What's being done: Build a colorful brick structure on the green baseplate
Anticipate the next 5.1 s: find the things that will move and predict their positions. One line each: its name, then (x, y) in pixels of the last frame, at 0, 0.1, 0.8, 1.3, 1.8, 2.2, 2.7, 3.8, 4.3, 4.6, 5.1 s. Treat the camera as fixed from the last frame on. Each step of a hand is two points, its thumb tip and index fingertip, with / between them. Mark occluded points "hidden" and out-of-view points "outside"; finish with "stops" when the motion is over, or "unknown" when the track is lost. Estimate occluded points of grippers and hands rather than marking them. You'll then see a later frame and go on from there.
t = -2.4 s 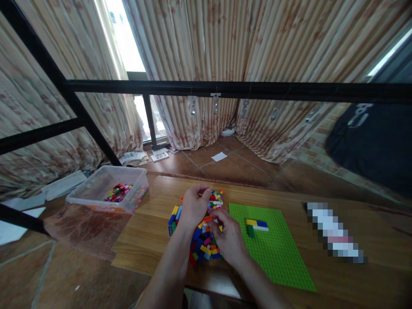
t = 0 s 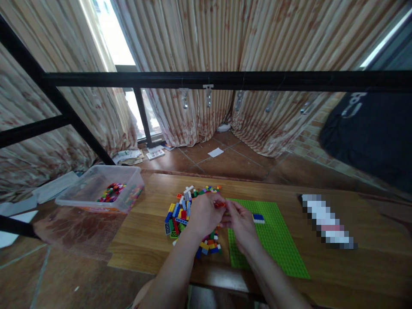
long white brick: hidden hidden (244, 194) (253, 205) (248, 216) (245, 213) (248, 214) (259, 220) stops
left hand: (223, 206)/(228, 205) (227, 206)/(231, 205) (200, 216)/(208, 212) (205, 208)/(210, 208) (243, 214)/(245, 215) (241, 215)/(244, 212) (240, 217)/(246, 213) (246, 223)/(249, 224) (264, 251)/(258, 225) stops
right hand: (226, 200)/(221, 205) (228, 199)/(224, 206) (240, 197)/(242, 194) (252, 209)/(250, 207) (248, 218)/(242, 217) (251, 216)/(246, 212) (254, 218)/(249, 216) (267, 223)/(260, 222) (264, 223)/(259, 225) (263, 222)/(259, 224) (264, 219)/(262, 218)

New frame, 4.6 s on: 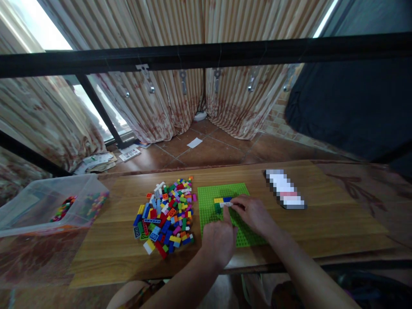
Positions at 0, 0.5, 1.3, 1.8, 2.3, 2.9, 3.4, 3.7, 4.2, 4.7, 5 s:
left hand: (235, 228)/(227, 207) (234, 228)/(227, 207) (230, 225)/(226, 209) (220, 214)/(215, 200) (204, 204)/(204, 194) (172, 184)/(171, 178) (167, 183)/(167, 178) (169, 186)/(170, 182) (192, 203)/(193, 213) (193, 207)/(198, 204) (193, 207)/(197, 206)
right hand: (231, 205)/(228, 207) (233, 201)/(232, 200) (232, 202)/(231, 203) (236, 195)/(232, 193) (228, 205)/(221, 199) (206, 221)/(199, 218) (185, 232)/(179, 225) (186, 227)/(179, 225) (195, 215)/(191, 209) (191, 215)/(194, 201) (192, 215)/(193, 207)

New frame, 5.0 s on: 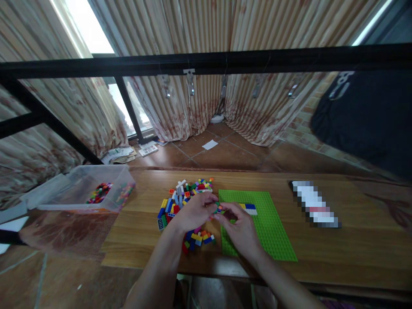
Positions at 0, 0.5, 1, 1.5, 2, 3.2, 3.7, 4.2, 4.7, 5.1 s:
dark blue brick: hidden hidden hidden hidden hidden (218, 202) (235, 217) (260, 213) (256, 217) (253, 219)
left hand: (219, 207)/(222, 207) (186, 182)/(187, 184) (182, 180)/(185, 182) (183, 181)/(185, 182) (184, 181)/(186, 183) (220, 201)/(221, 207) (238, 212)/(235, 217) (233, 214)/(235, 216) (250, 230)/(253, 223) (250, 231)/(252, 221)
right hand: (216, 214)/(217, 208) (213, 228)/(206, 220) (196, 237)/(194, 227) (188, 236)/(188, 228) (189, 234)/(189, 230) (217, 207)/(220, 202) (237, 220)/(233, 219) (264, 217)/(263, 217) (257, 220)/(262, 224) (259, 223)/(258, 221)

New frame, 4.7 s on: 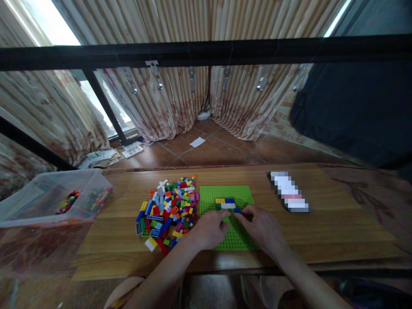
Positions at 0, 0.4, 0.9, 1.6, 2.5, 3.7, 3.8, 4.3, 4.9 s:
left hand: (229, 225)/(233, 217) (230, 225)/(233, 215) (230, 226)/(233, 213) (230, 228)/(233, 216) (230, 235)/(234, 219) (228, 228)/(235, 219) (228, 227)/(235, 218) (226, 235)/(234, 216) (226, 218)/(229, 208)
right hand: (237, 214)/(243, 217) (239, 217)/(239, 215) (241, 214)/(239, 214) (238, 209)/(237, 212) (236, 208)/(237, 211) (234, 208)/(236, 211) (233, 207)/(236, 212) (232, 208)/(237, 213) (241, 197)/(245, 209)

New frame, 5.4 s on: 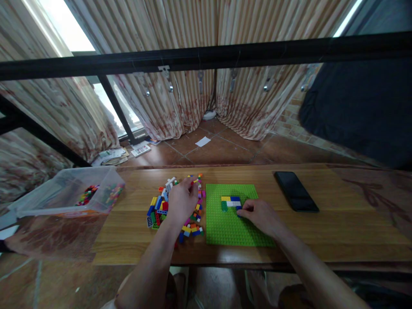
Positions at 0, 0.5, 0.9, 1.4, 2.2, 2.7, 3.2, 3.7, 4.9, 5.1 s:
light blue brick: hidden hidden hidden hidden hidden hidden hidden (168, 190) (233, 215) (233, 215)
left hand: (196, 184)/(198, 180) (183, 179)/(185, 175) (156, 175)/(158, 171) (156, 206)/(162, 205) (158, 198)/(161, 198) (163, 199)/(164, 196) (166, 201)/(166, 200) (171, 195)/(171, 198) (229, 215)/(228, 218) (229, 215)/(227, 219)
right hand: (238, 211)/(242, 216) (227, 209)/(230, 216) (199, 237)/(195, 238) (198, 237)/(191, 237) (203, 233)/(201, 239) (205, 232)/(201, 235) (207, 232)/(203, 236) (209, 226)/(205, 229) (248, 208)/(245, 208) (244, 207)/(243, 210)

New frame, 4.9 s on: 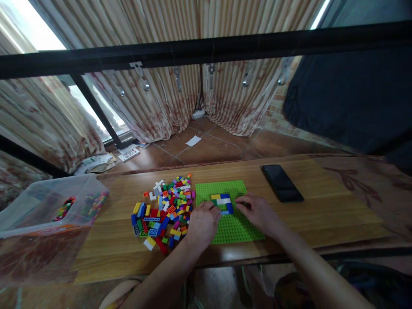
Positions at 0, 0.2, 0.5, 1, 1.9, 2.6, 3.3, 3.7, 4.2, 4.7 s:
light blue brick: hidden hidden hidden hidden hidden hidden hidden hidden (157, 207) (209, 200)
left hand: (219, 214)/(219, 217) (219, 214)/(218, 218) (220, 214)/(218, 219) (219, 213)/(218, 220) (214, 212)/(212, 210) (212, 207)/(213, 208) (143, 215)/(150, 213) (140, 226)/(145, 224) (154, 213)/(155, 215) (206, 198)/(205, 203)
right hand: (238, 205)/(235, 205) (234, 204)/(233, 208) (227, 208)/(234, 209) (227, 208)/(232, 209) (227, 209)/(233, 209) (228, 202)/(232, 205) (232, 197)/(233, 202) (230, 198)/(231, 203) (230, 194)/(229, 198) (214, 204)/(210, 200)

